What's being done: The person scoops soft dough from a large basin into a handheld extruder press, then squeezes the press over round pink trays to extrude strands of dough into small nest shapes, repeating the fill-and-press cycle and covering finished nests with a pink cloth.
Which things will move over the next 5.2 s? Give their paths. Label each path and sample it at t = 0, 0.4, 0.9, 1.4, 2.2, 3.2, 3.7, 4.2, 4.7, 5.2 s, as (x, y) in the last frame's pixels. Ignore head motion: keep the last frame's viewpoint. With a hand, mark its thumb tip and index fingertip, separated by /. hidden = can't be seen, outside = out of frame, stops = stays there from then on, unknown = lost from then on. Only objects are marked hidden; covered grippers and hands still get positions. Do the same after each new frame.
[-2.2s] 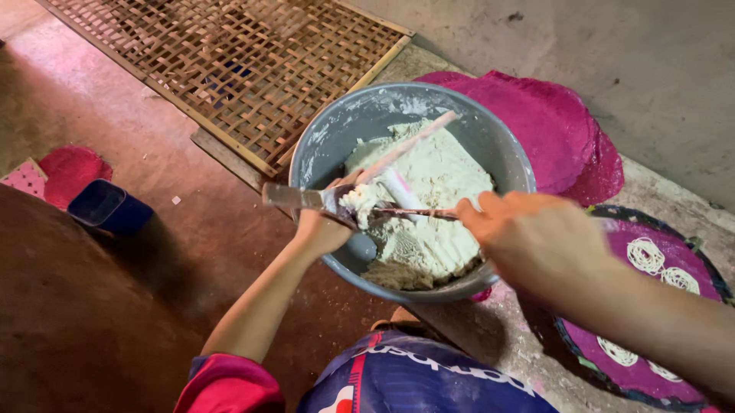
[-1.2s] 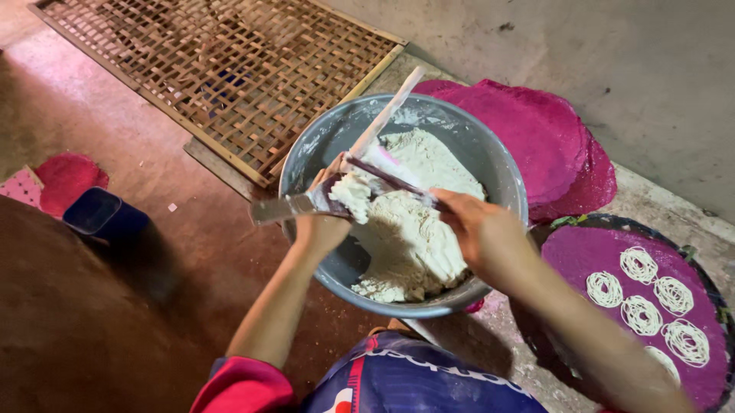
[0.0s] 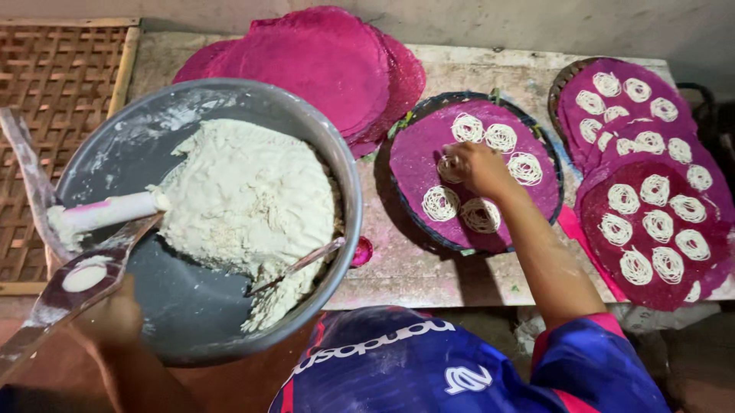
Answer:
handheld dough extruder press: (78, 252) (79, 252) (259, 228) (504, 239) (527, 170) (483, 140) (490, 139) (494, 128) (468, 151) (521, 122)
round dark-rimmed tray with pink liner: (475, 174) (475, 174) (475, 174) (475, 174) (475, 174) (475, 174) (475, 174) (475, 174) (475, 174) (467, 187)
left hand: (112, 269)/(29, 269) (114, 266)/(31, 265) (292, 262)/(255, 216) (486, 280)/(487, 214) (456, 145)/(484, 74) (397, 101)/(410, 95) (401, 96)/(433, 91) (417, 152)/(408, 143) (353, 113)/(386, 92) (378, 179)/(372, 165)
right hand: (446, 173)/(439, 148) (450, 169)/(444, 159) (401, 178)/(367, 103) (582, 253)/(603, 219) (592, 184)/(542, 219) (527, 154)/(522, 188) (531, 149)/(525, 180) (534, 144)/(515, 170) (506, 150)/(497, 186) (577, 123)/(525, 141)

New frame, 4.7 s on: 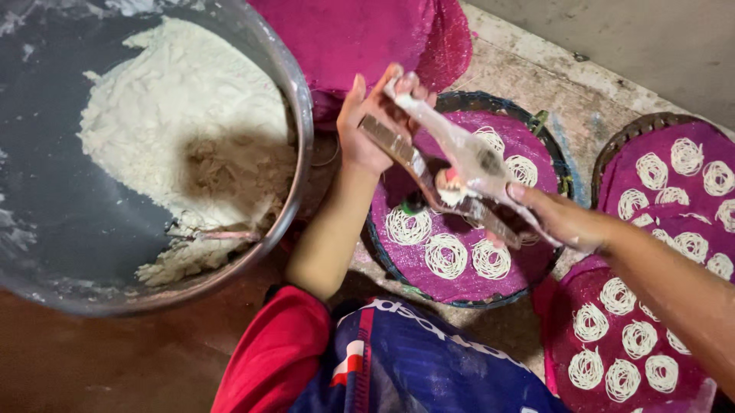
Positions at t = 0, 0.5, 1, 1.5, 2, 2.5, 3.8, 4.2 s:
handheld dough extruder press: (469, 174) (545, 168) (490, 226) (463, 222) (457, 223) (469, 208) (468, 160) (468, 156)
round dark-rimmed tray with pink liner: (465, 201) (463, 202) (485, 204) (485, 204) (485, 204) (481, 203) stops
left hand: (351, 76)/(401, 65) (372, 154)/(374, 136) (373, 188)/(399, 147) (376, 134)/(400, 142) (376, 131)/(391, 141) (404, 137)/(431, 158) (370, 81)/(397, 101) (372, 78)/(402, 98)
right hand: (514, 189)/(489, 220) (604, 203)/(541, 189) (547, 262)/(494, 269) (502, 253)/(494, 282) (496, 250)/(487, 281) (508, 236)/(496, 249) (497, 185)/(498, 210) (500, 180)/(507, 203)

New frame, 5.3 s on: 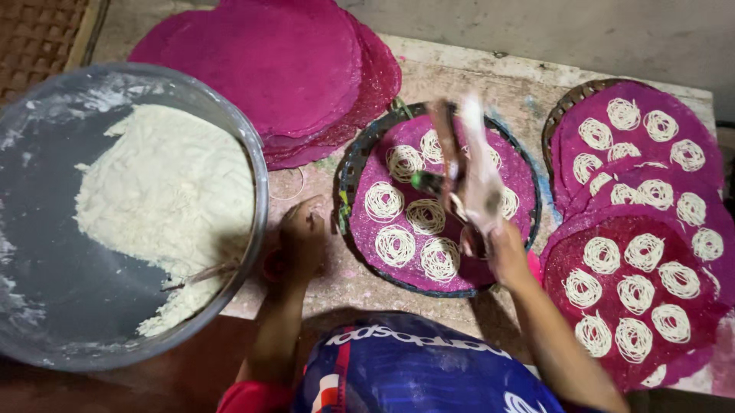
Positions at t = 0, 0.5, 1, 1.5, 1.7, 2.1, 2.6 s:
handheld dough extruder press: (469, 184) (533, 251) (572, 256) (587, 255) (600, 261) (464, 236) (424, 223)
round pink cloth sheet: (270, 69) (279, 58) (322, 67) (438, 190) (437, 193) stops
left hand: (319, 207)/(322, 190) (310, 93)/(308, 99) (352, 56)/(347, 46) (471, 229)/(475, 219) (491, 241)/(494, 222) (400, 156)/(447, 153) (336, 157)/(361, 179)
right hand: (503, 226)/(467, 223) (541, 307)/(494, 285) (579, 319)/(528, 280) (593, 324)/(541, 287) (604, 336)/(551, 298) (520, 258)/(492, 282) (462, 236)/(471, 255)

